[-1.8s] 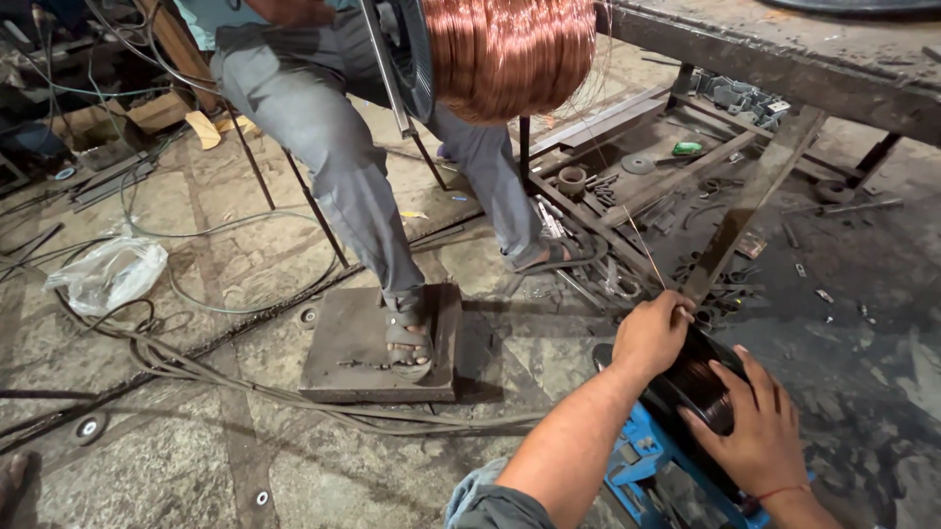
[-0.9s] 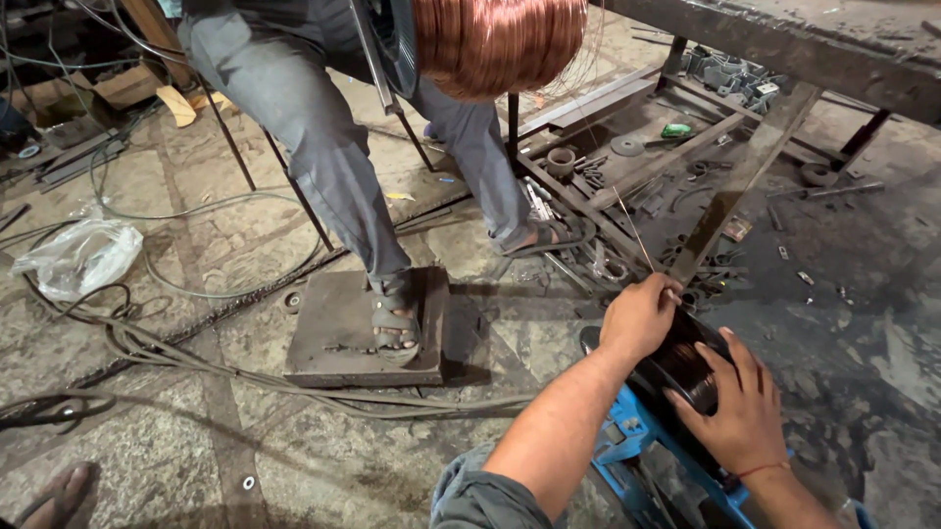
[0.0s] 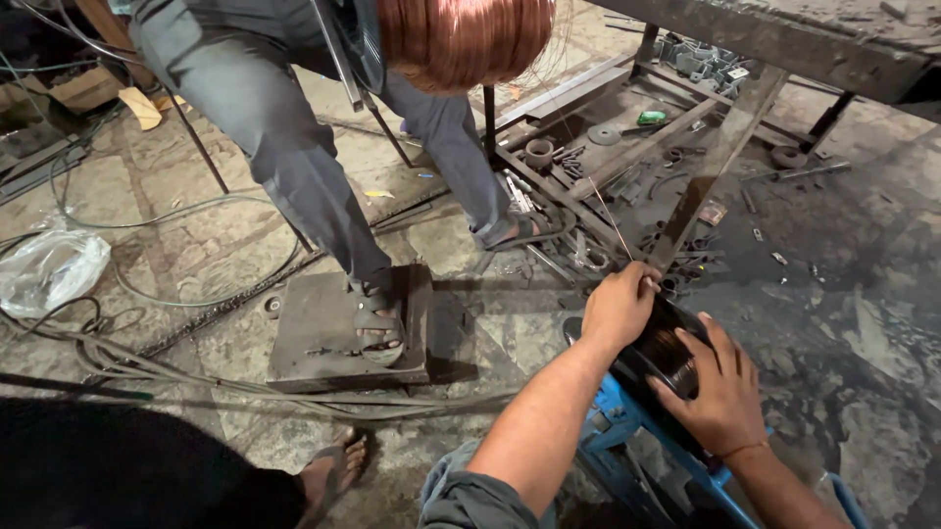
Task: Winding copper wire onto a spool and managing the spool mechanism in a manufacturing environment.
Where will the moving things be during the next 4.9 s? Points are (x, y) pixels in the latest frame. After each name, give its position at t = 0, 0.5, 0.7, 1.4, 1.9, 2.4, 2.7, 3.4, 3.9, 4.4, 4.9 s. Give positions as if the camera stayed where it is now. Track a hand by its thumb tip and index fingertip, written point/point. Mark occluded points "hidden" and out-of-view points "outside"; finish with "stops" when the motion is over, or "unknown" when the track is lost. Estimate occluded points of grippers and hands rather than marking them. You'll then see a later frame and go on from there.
right hand: (655, 382)/(682, 331) (653, 382)/(683, 331) (654, 382)/(682, 333) (655, 383)/(682, 330) (656, 383)/(683, 331) (656, 383)/(684, 330) (655, 383)/(683, 330) (655, 383)/(683, 330) (657, 385)/(693, 331) stops

